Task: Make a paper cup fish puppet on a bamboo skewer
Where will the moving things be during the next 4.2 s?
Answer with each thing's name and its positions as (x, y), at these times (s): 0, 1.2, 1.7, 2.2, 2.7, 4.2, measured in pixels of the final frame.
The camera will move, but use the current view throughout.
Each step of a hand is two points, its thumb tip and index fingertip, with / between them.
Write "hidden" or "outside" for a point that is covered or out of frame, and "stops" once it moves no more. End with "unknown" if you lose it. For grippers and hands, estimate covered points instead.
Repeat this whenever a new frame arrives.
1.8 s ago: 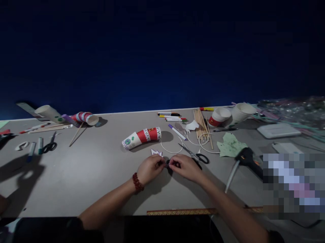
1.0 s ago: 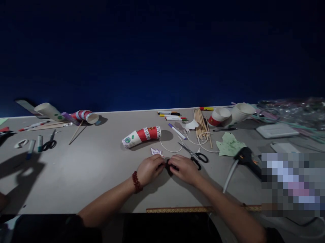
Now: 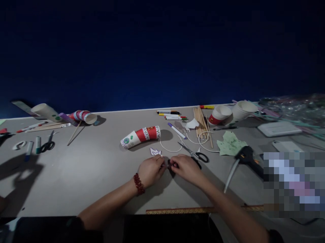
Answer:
large paper fin with purple lines: (155, 152) (155, 152) (156, 153) (153, 154) hidden (164, 155)
small paper fin with purple lines: (168, 163) (168, 157) (170, 148) (171, 147) stops
left hand: (165, 166)/(164, 166) (150, 162)/(153, 161) (153, 156)/(154, 150) (155, 155)/(155, 151) (156, 156)/(157, 150) (162, 153)/(157, 158)
right hand: (173, 166)/(172, 167) (172, 156)/(173, 159) (170, 146)/(170, 145) (162, 154)/(157, 152) (160, 153)/(157, 154) (218, 156)/(214, 152)

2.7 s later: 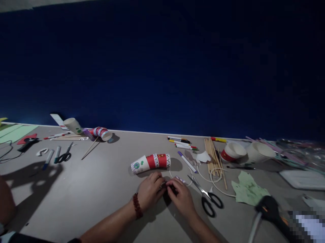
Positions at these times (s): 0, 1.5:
left hand: (164, 188)/(166, 182) (172, 189)/(166, 192)
right hand: (169, 186)/(166, 187) (234, 204)/(229, 198)

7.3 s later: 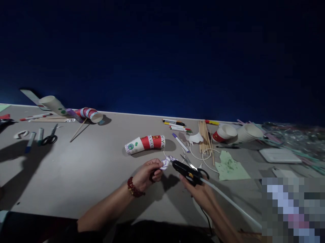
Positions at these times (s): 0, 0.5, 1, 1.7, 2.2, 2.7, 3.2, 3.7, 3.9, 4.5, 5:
red and white paper cup fish body: (145, 143) (145, 143) (145, 143) (145, 143) (145, 143) (145, 143) (143, 143) (145, 144) (148, 146) (151, 146) (153, 146)
large paper fin with purple lines: (166, 163) (166, 164) (165, 164) (168, 167) (169, 174) (176, 162) (174, 156) (164, 142) (163, 144) (159, 139) (154, 137)
black hot glue gun: hidden (191, 173) (214, 176) (241, 181) stops
left hand: (164, 164)/(158, 167) (164, 165)/(158, 168) (164, 165)/(158, 168) (167, 166)/(160, 170) (171, 175)/(162, 176) (148, 152)/(145, 143) (137, 155)/(133, 138) (136, 153)/(135, 142) (139, 157)/(138, 145) (139, 157)/(140, 142) (149, 150)/(147, 138)

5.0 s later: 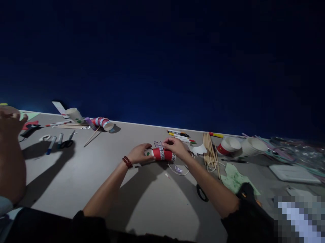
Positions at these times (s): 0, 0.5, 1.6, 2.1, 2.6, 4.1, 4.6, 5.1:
left hand: (154, 158)/(153, 146) (156, 156)/(154, 140) (157, 157)/(156, 143) (157, 159)/(156, 143) (157, 159)/(156, 144) (159, 150)/(159, 147) (159, 149)/(159, 150) (159, 147)/(159, 148)
right hand: (162, 144)/(163, 145) (159, 144)/(161, 145) (161, 146)/(161, 146) (161, 147)/(162, 147) (161, 147)/(162, 148) (164, 162)/(160, 146) (165, 162)/(160, 147) (165, 159)/(160, 145)

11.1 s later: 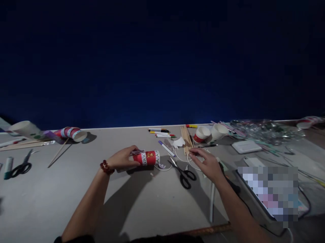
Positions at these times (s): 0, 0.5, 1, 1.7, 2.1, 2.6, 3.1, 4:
red and white paper cup fish body: (141, 158) (146, 160) (134, 156) (135, 158) (136, 158) (134, 156) stops
large paper fin with purple lines: (137, 152) (140, 155) (131, 150) (132, 152) (132, 150) (133, 147) stops
small paper fin with purple lines: (162, 165) (162, 165) (162, 165) (161, 167) (162, 161) (160, 159) (160, 160) (161, 162)
left hand: (139, 164)/(140, 153) (144, 167)/(144, 155) (133, 161)/(133, 152) (134, 162)/(135, 152) (133, 163)/(135, 149) (129, 155)/(129, 142) (122, 138)/(123, 139) (161, 163)/(157, 165)
right hand: (190, 154)/(188, 152) (160, 156)/(159, 149) (175, 159)/(174, 157) (163, 166)/(162, 165) (164, 160)/(163, 160) (161, 158)/(162, 156) (161, 159)/(162, 156) (162, 168)/(164, 165)

